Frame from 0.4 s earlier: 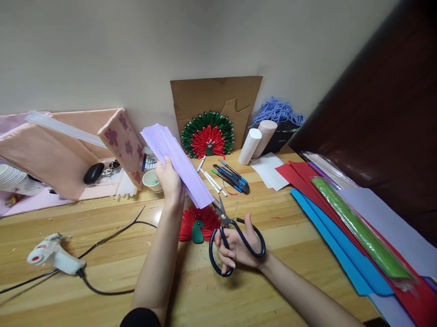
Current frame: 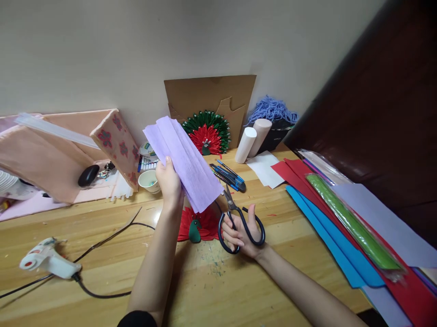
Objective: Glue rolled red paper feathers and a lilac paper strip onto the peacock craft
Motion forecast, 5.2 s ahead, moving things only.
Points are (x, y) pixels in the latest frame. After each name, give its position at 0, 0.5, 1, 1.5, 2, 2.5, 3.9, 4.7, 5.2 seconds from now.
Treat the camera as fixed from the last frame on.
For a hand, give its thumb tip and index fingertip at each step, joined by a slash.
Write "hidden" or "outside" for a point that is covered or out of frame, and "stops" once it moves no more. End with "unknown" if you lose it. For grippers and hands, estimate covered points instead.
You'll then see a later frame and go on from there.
black scissors: (236, 214) (242, 215) (239, 217) (238, 216) (238, 219) (242, 215) (245, 213) (251, 210) (254, 208)
pleated lilac crepe paper: (184, 163) (183, 159) (190, 170) (189, 169) (202, 174) (202, 166) (213, 183) (220, 189) (222, 193)
left hand: (169, 156)/(174, 156) (159, 154)/(164, 155) (175, 154)/(179, 155) (174, 153)/(178, 153) (198, 161)/(196, 164) (185, 154)/(192, 156) (218, 183)/(214, 178) (224, 191)/(222, 185) (228, 194)/(226, 189)
right hand: (252, 203)/(232, 226) (261, 204)/(243, 228) (257, 204)/(240, 229) (258, 205)/(238, 231) (259, 208)/(235, 233) (259, 206)/(241, 226) (262, 206)/(237, 222) (261, 204)/(234, 217) (264, 201)/(239, 214)

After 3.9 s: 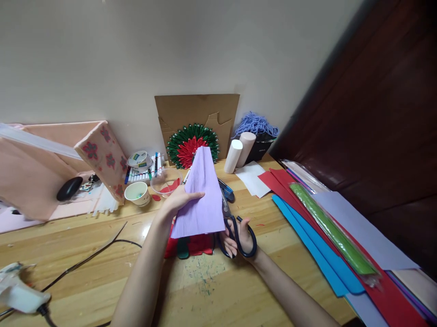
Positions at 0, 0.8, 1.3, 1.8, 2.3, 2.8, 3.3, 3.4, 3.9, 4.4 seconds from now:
black scissors: (233, 224) (238, 221) (242, 220) (244, 215) (252, 210) (268, 200) (318, 203) (333, 202) (339, 183) (294, 197)
pleated lilac crepe paper: (201, 194) (208, 201) (211, 204) (215, 209) (221, 217) (223, 218) (268, 206) (281, 207) (277, 200) (259, 208)
left hand: (206, 195)/(202, 189) (213, 202)/(211, 196) (216, 205)/(215, 200) (220, 210)/(220, 204) (222, 215)/(224, 210) (226, 218)/(228, 208) (265, 193)/(262, 196) (270, 188)/(270, 194) (269, 189)/(268, 196) (264, 190)/(258, 192)
right hand: (248, 217)/(226, 234) (247, 215)/(222, 229) (250, 212)/(227, 226) (254, 210)/(234, 222) (259, 208)/(241, 219) (269, 199)/(255, 206) (291, 205)/(300, 206) (303, 204)/(317, 205) (334, 194)/(343, 190) (279, 192)/(278, 196)

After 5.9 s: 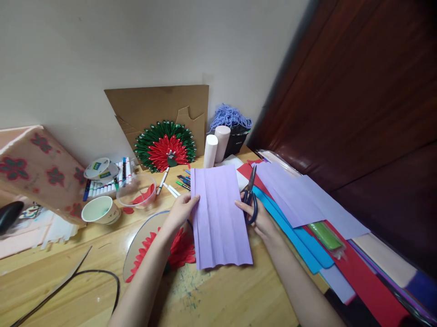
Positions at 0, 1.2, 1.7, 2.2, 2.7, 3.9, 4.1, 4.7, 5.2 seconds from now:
black scissors: (249, 195) (250, 196) (252, 196) (224, 245) (221, 239) (218, 240) (217, 238) stops
pleated lilac crepe paper: (219, 217) (216, 213) (211, 212) (155, 189) (167, 190) (171, 191) (175, 191) (184, 194) (181, 192)
left hand: (204, 195)/(199, 204) (209, 202)/(208, 200) (209, 203)/(206, 202) (155, 180)/(155, 180) (168, 182)/(168, 182) (171, 185)/(172, 184) (177, 186)/(176, 184) (185, 189)/(184, 187) (183, 187)/(182, 186)
right hand: (235, 202)/(241, 199) (234, 202)/(242, 197) (243, 194)/(242, 197) (244, 238)/(220, 264) (238, 233)/(215, 258) (228, 238)/(214, 253) (231, 235)/(212, 252) (228, 232)/(211, 249) (231, 230)/(210, 254)

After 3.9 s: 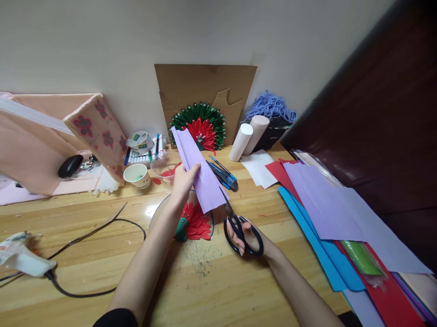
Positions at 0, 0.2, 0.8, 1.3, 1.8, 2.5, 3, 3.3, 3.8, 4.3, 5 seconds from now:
black scissors: (236, 224) (236, 222) (236, 222) (234, 221) (235, 220) (236, 218) (240, 219) (242, 217) (241, 217) (242, 217) (245, 216)
pleated lilac crepe paper: (199, 170) (202, 171) (210, 176) (207, 173) (216, 178) (221, 179) (223, 179) (224, 180) (223, 181) (228, 184) (228, 186)
left hand: (200, 164)/(199, 164) (205, 166)/(203, 164) (212, 170)/(210, 169) (210, 169)/(209, 168) (218, 172)/(216, 172) (222, 175)/(221, 174) (225, 177)/(223, 173) (227, 178)/(225, 174) (227, 178)/(225, 174) (232, 180)/(229, 175) (233, 182)/(231, 176)
right hand: (249, 224)/(230, 235) (252, 223)/(227, 233) (250, 220)/(227, 231) (255, 218)/(226, 234) (246, 215)/(226, 230) (240, 214)/(225, 229) (252, 218)/(225, 231) (255, 217)/(229, 234) (248, 218)/(228, 230) (245, 217)/(221, 218) (249, 217)/(222, 210)

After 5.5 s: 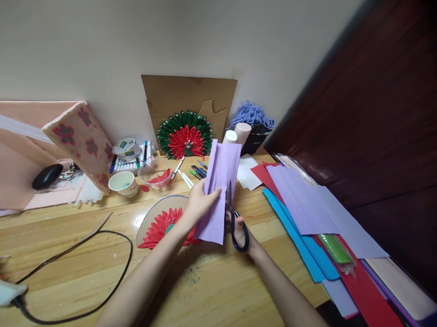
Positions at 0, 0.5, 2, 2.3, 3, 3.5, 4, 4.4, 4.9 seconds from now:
black scissors: (234, 219) (233, 217) (244, 210) (248, 207) (257, 201) (256, 199) (278, 184) (221, 206) (227, 210)
pleated lilac crepe paper: (215, 192) (215, 193) (225, 204) (226, 206) (229, 210) (199, 184) (189, 199) (175, 240) (175, 255)
narrow lilac crepe paper strip: hidden hidden hidden hidden hidden (229, 209) (249, 204) stops
left hand: (221, 188)/(219, 183) (222, 188)/(219, 183) (235, 198)/(230, 195) (238, 202)/(234, 199) (240, 209)/(237, 202) (209, 181)/(205, 184) (198, 187)/(197, 188) (187, 225)/(190, 220) (184, 251)/(190, 237)
right hand: (240, 219)/(213, 215) (236, 219)/(223, 229) (241, 207)/(232, 221) unknown

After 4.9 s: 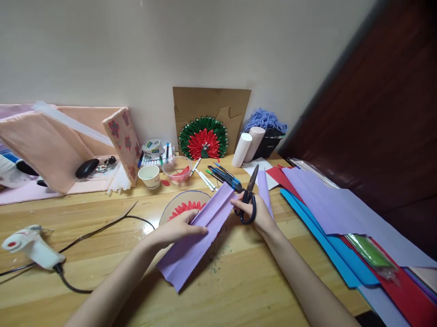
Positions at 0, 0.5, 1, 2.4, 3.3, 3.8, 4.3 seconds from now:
black scissors: (247, 197) (242, 206) (234, 230) (227, 232) (240, 214) (245, 216) (245, 216)
pleated lilac crepe paper: (197, 236) (184, 247) (180, 258) (191, 239) (188, 213) (209, 227) (205, 234)
left hand: (209, 230)/(211, 222) (191, 244)/(195, 225) (187, 258)/(194, 235) (193, 237)/(182, 250) (190, 214)/(183, 224) (215, 227)/(212, 241) (214, 235)/(212, 245)
right hand: (231, 201)/(239, 199) (224, 214)/(235, 213) (221, 248)/(226, 242) (226, 234)/(223, 236) (239, 215)/(246, 216) (213, 219)/(205, 222) (229, 203)/(225, 208)

